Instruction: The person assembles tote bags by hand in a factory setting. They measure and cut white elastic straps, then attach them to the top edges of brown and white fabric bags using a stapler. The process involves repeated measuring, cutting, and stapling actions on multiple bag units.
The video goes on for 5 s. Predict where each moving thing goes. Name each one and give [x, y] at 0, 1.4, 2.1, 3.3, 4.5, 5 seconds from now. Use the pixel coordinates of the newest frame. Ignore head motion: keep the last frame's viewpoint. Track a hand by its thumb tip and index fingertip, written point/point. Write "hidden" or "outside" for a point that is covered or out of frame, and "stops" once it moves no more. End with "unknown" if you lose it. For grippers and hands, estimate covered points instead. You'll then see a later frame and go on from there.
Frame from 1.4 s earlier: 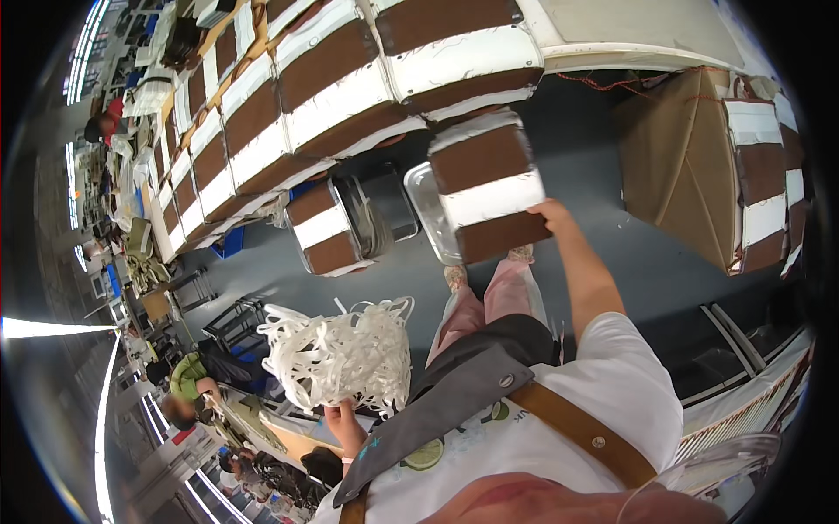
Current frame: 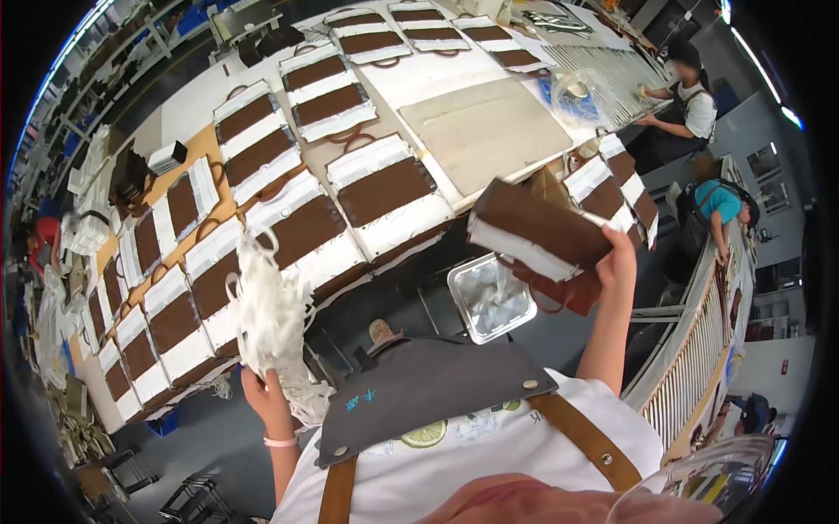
tangled bundle of white straps: [278, 321] [186, 352] [205, 373] [238, 388] [235, 309] [202, 330]
brown and white tote bag panel: [540, 242] [454, 38] [436, 89] stops
brown and white tote bag panel: [393, 210] [393, 210] [393, 210] [411, 133] [441, 160] [441, 160]
left hand: [268, 371]/[262, 363] [169, 371]/[160, 373] [211, 413]/[195, 403] [251, 447]/[237, 438] [183, 229]/[191, 244] [160, 248]/[162, 263]
right hand: [604, 227]/[604, 218] [490, 20]/[487, 22] [442, 114]/[447, 122] [500, 71]/[498, 65] [518, 256]/[519, 261] [500, 288]/[501, 292]

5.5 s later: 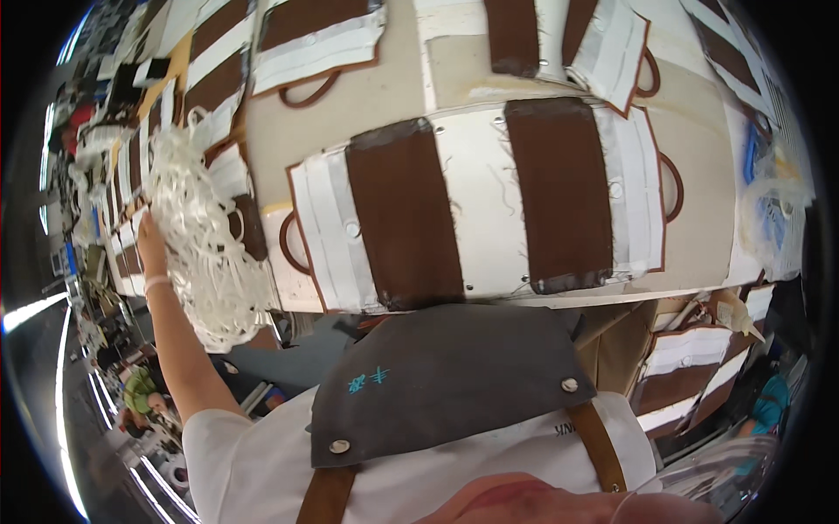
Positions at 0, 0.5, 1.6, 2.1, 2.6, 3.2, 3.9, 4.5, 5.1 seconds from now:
tangled bundle of white straps: [203, 242] [198, 241] [208, 244] [208, 244] [208, 244] [188, 246] [89, 290] [157, 285] [158, 259]
left hand: [146, 215]/[148, 211] [235, 300]/[232, 299] [382, 310]/[381, 316] [386, 335]/[388, 336] [296, 320]/[299, 308] [199, 304]/[199, 285] [132, 416]/[100, 380] [108, 392]/[91, 332] [103, 308]/[102, 282]
right hand: [540, 314]/[540, 315] [563, 293]/[565, 294] [575, 309]/[579, 306] [552, 317]/[562, 309] [318, 337]/[310, 326] [349, 308]/[340, 290] [223, 200]/[174, 155] [204, 166]/[211, 166] [273, 121]/[280, 129]

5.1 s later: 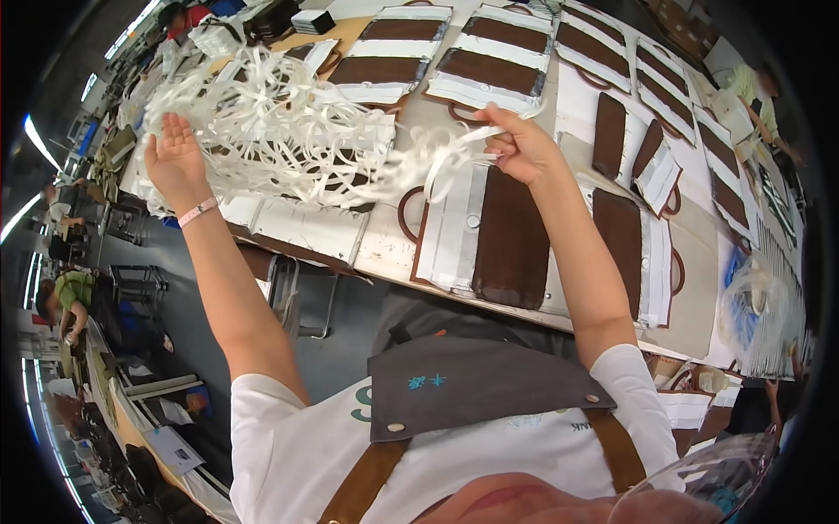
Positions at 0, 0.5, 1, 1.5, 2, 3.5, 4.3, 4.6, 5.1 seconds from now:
tangled bundle of white straps: [282, 131] [314, 150] [284, 156] [285, 156] [280, 155] [324, 165] stops
single white strap: [472, 136] [452, 120] [438, 132] [427, 150] [417, 149] [546, 208] [585, 231] [591, 234] [580, 248]
left hand: [155, 135]/[170, 118] [207, 121]/[212, 123] [355, 149]/[361, 141] [368, 165]/[378, 148] [373, 149]/[380, 145] [524, 202]/[533, 196] [571, 233]/[586, 227] [582, 256]/[592, 242] [563, 254]/[580, 238]
right hand: [488, 108]/[477, 118] [467, 112]/[462, 101] [456, 127]/[460, 120] [427, 161]/[436, 171] [439, 141]/[428, 155] [589, 241]/[587, 223] [568, 272]/[583, 272] [570, 274]/[578, 271] [576, 278]/[584, 273]

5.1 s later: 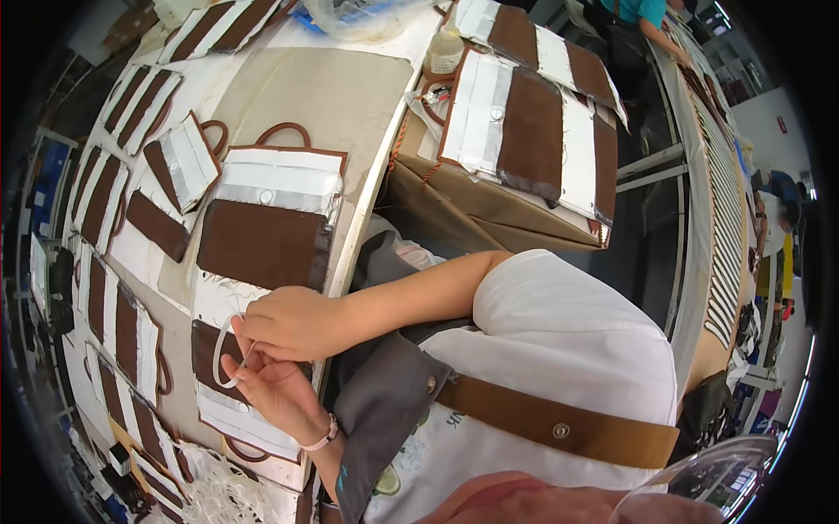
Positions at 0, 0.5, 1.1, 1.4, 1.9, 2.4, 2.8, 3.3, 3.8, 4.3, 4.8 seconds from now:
single white strap: [229, 354] [251, 355] [239, 360] [250, 360] [233, 339] [210, 383] [274, 401] [278, 391] [228, 376] [211, 404] [201, 395]
left hand: [237, 378]/[222, 349] [252, 365]/[241, 337] [247, 358]/[240, 327] [250, 372]/[242, 343] [216, 410]/[221, 404] [209, 431]/[217, 431] [263, 398]/[275, 407] [274, 430]/[280, 439] [228, 421]/[242, 425] [209, 448]/[173, 419] [213, 450]/[201, 444]
right hand: [262, 351]/[256, 340] [268, 322]/[251, 315] [258, 319]/[247, 312] [252, 288]/[244, 284] [242, 232]/[239, 235] [241, 202]/[240, 203] [260, 374]/[243, 376] [277, 341]/[291, 329] [207, 283]/[242, 291] [217, 324]/[239, 332] [204, 278]/[224, 295]

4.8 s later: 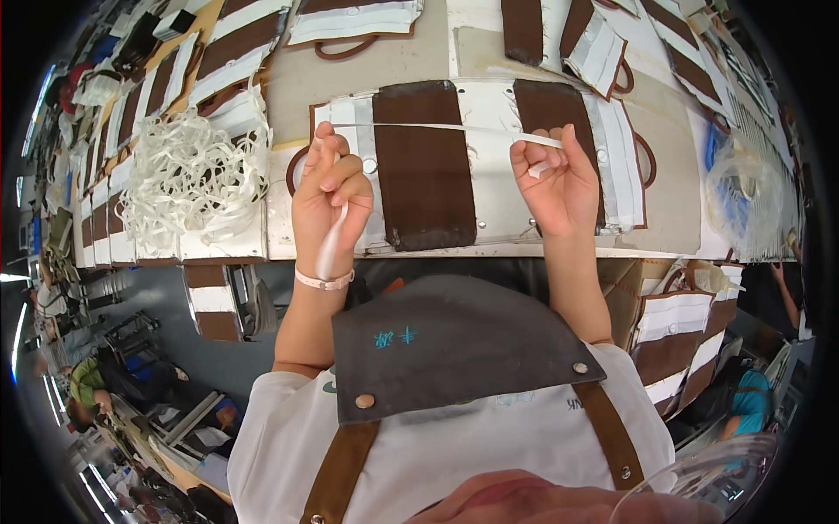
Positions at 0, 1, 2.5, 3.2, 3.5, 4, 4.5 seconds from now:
single white strap: [419, 127] [427, 184] [464, 213] [479, 174] [486, 166] [494, 165] [492, 145]
left hand: [323, 151]/[325, 131] [408, 201]/[401, 150] [446, 205]/[454, 198] [329, 194]/[333, 196] [316, 181]/[326, 180] [336, 177]/[337, 172] [346, 151]/[352, 149]
right hand: [566, 126]/[561, 156] [462, 194]/[448, 186] [492, 190]/[489, 183] [644, 166]/[641, 167] [655, 173]/[653, 173] [645, 176]/[645, 180] [641, 162]/[642, 170]

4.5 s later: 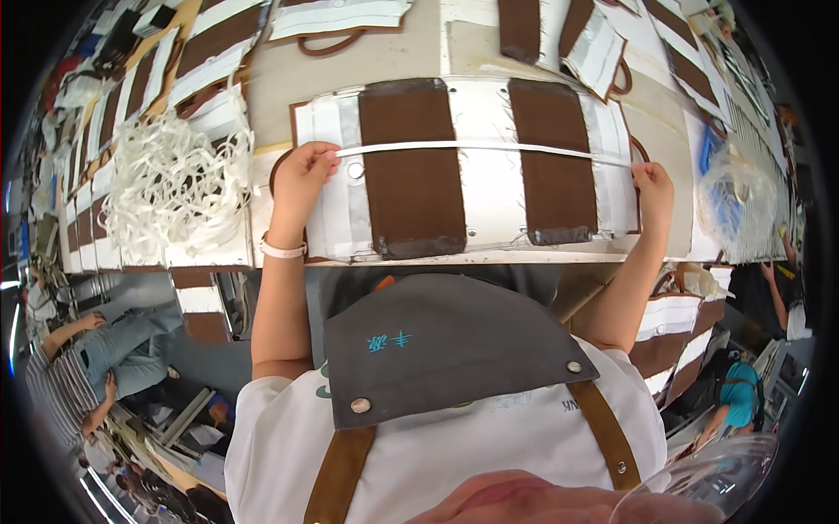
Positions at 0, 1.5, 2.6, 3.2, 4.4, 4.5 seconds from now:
single white strap: [482, 145] [495, 180] [480, 165] stops
left hand: [330, 153]/[336, 150] [318, 172]/[323, 170] [309, 166]/[313, 164] stops
right hand: [634, 164]/[635, 172] [619, 201]/[619, 203] [716, 273]/[721, 275] [726, 289]/[726, 288] [731, 304]/[731, 300] [732, 306]/[732, 302]

